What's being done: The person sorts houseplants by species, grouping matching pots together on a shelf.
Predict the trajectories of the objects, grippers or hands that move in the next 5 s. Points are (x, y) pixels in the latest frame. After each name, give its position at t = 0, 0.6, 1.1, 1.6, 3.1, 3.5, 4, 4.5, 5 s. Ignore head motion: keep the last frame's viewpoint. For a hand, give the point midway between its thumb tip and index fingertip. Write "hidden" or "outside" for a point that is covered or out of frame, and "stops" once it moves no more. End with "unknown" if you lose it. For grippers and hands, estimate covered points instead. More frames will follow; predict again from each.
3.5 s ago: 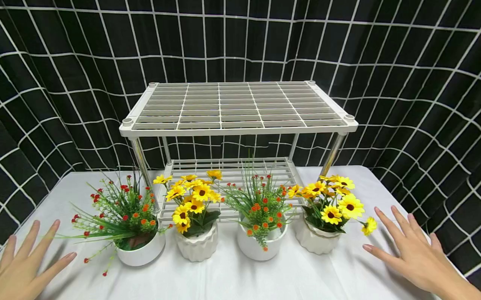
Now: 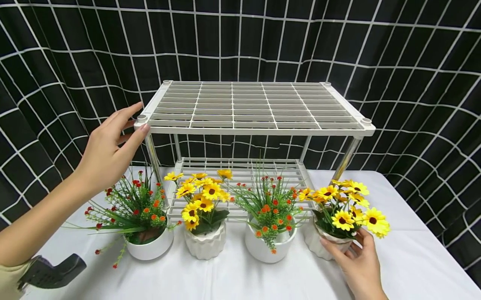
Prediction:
yellow sunflowers in ribbed white pot with twine: (335, 225) (336, 225) (336, 225) (338, 224) (356, 216) (362, 205) (357, 180) (344, 139) (308, 95)
left hand: (165, 119) (175, 120) (176, 121) (176, 121) (175, 120) (174, 119) (175, 122) stops
right hand: (341, 222) (339, 222) (339, 221) (341, 221) (354, 209) (360, 199) (357, 182) (345, 149) (313, 108)

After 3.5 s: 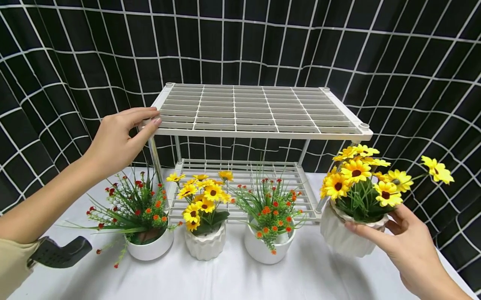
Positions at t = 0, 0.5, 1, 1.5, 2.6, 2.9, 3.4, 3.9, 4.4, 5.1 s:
yellow sunflowers in ribbed white pot with twine: (359, 207) (354, 183) (343, 143) (309, 100) (225, 62) (213, 61) (210, 59) (201, 64) stops
right hand: (357, 202) (355, 185) (344, 152) (313, 113) (240, 80) (228, 80) (224, 78) (216, 82) (220, 88) (243, 99)

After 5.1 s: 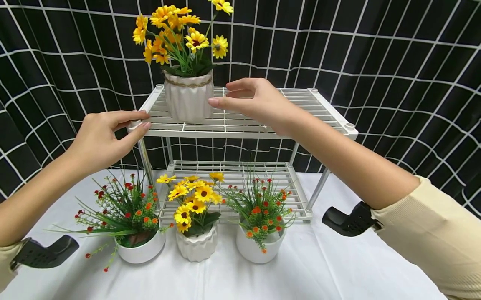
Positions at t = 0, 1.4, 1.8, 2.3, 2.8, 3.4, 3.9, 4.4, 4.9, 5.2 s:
right hand: (233, 100) (264, 159) (239, 187) (208, 227) (215, 228) (217, 223) (215, 219) (210, 217) (212, 215) (213, 221)

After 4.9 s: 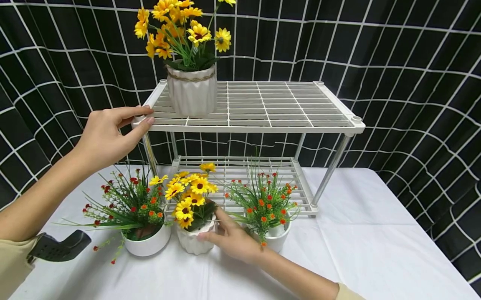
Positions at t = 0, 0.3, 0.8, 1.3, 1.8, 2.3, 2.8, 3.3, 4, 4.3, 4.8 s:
yellow sunflowers in plain ribbed white pot: (195, 216) (196, 216) (195, 216) (188, 220) (188, 216) (197, 184) (220, 137) (256, 84) (292, 58) (298, 56) (298, 62)
right hand: (216, 210) (218, 216) (213, 214) (209, 216) (210, 213) (222, 186) (243, 145) (274, 100) (305, 74) (312, 72) (312, 75)

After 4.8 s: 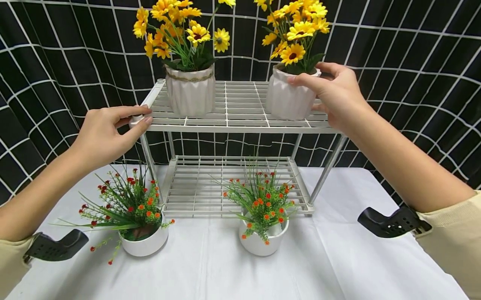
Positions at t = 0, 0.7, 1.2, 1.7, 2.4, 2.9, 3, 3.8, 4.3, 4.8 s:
orange-flowered grass plant in smooth white pot: (263, 213) (263, 213) (263, 213) (263, 213) (263, 213) (263, 213) (263, 213) (263, 213) (262, 212) (256, 202)
right hand: (309, 76) (312, 80) (322, 101) (324, 142) (300, 194) (285, 212) (283, 214) (274, 214) (273, 214) (269, 203)

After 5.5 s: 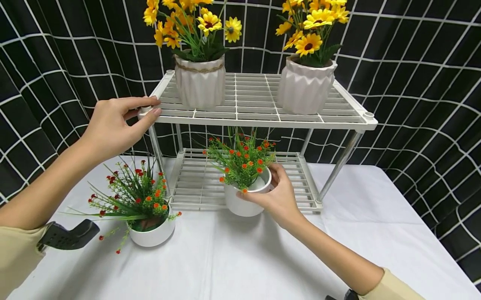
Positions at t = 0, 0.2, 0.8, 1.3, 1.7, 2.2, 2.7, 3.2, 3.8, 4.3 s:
orange-flowered grass plant in smooth white pot: (246, 172) (236, 166) (214, 160) (209, 160) stops
right hand: (261, 175) (252, 170) (230, 162) (225, 162) (228, 163) (231, 172) (215, 191) (189, 209) (176, 212) (170, 209)

